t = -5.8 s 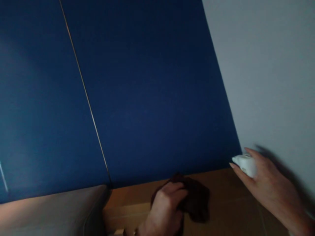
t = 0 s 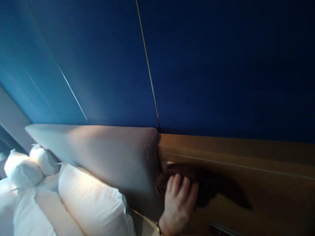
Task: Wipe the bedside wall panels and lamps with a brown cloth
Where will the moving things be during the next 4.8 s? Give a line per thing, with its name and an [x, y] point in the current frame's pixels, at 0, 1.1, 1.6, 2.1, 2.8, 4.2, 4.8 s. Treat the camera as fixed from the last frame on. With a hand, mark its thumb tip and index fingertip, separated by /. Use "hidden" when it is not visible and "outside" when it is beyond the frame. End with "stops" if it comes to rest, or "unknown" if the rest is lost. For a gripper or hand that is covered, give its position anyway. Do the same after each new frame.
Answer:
brown cloth: [203, 184] [196, 204] [185, 188] [188, 224] [194, 224] [176, 211] [179, 207]
left hand: [191, 193]/[195, 182] [193, 198]/[192, 195] [177, 190]/[180, 187] [173, 226]/[176, 222] outside/[183, 202] [162, 196]/[167, 204] [162, 184]/[166, 187]

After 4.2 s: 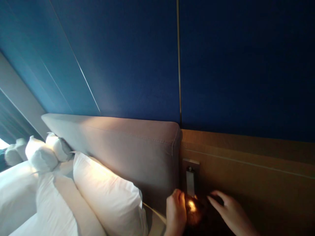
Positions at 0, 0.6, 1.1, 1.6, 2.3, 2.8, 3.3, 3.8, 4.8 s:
brown cloth: [198, 211] [201, 207] [203, 198] [194, 184] [201, 207] [200, 211] [197, 214] [197, 211] [201, 208]
left hand: [180, 193]/[185, 203] [180, 182]/[184, 185] [182, 170]/[186, 172] [185, 176]/[191, 173] [181, 173]/[187, 174] [184, 175]/[188, 183] [180, 203]/[183, 210] [179, 193]/[182, 192] [186, 173]/[193, 176]
right hand: [209, 194]/[208, 195] [208, 208]/[203, 189] [206, 175]/[202, 183] [199, 174]/[192, 170] [209, 198]/[197, 190] [211, 205]/[197, 195] unknown

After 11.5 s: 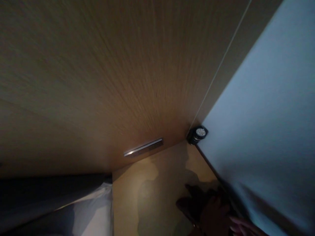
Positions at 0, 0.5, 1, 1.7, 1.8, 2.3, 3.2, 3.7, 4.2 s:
brown cloth: [159, 187] [137, 215] [190, 219] [153, 178] [161, 168] [184, 138] [172, 144] [182, 145] [182, 146]
black flashlight: [198, 134] [198, 134] [198, 134] [199, 134] [198, 134] [208, 154] [207, 155] [211, 156] [210, 156]

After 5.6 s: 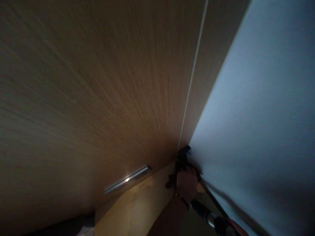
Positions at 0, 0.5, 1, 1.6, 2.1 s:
brown cloth: [178, 176] [166, 178] [157, 196] [157, 198] [169, 183]
left hand: [191, 174]/[190, 170] [167, 179]/[170, 171] [154, 204]/[159, 189] [155, 204]/[159, 189] [174, 191]/[173, 179]

